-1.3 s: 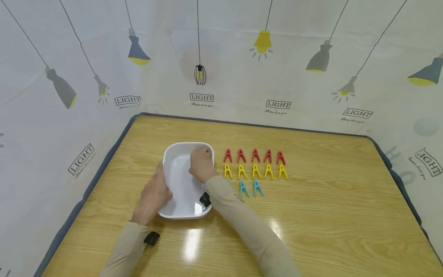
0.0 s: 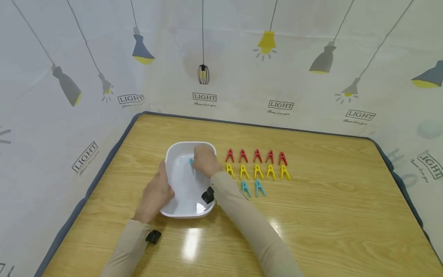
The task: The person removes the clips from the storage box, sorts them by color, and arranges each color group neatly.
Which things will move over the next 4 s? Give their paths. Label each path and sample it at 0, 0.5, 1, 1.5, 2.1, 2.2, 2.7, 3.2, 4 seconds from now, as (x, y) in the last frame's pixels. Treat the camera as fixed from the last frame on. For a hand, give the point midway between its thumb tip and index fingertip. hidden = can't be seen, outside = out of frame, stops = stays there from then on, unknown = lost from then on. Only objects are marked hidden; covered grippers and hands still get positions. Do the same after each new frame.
light blue clothespin: (192, 163) (188, 158) (191, 155) (202, 152) (224, 153) (229, 154) (248, 154) (270, 166) (278, 187)
right hand: (197, 160) (194, 157) (196, 153) (208, 151) (229, 153) (233, 153) (251, 153) (272, 165) (280, 185)

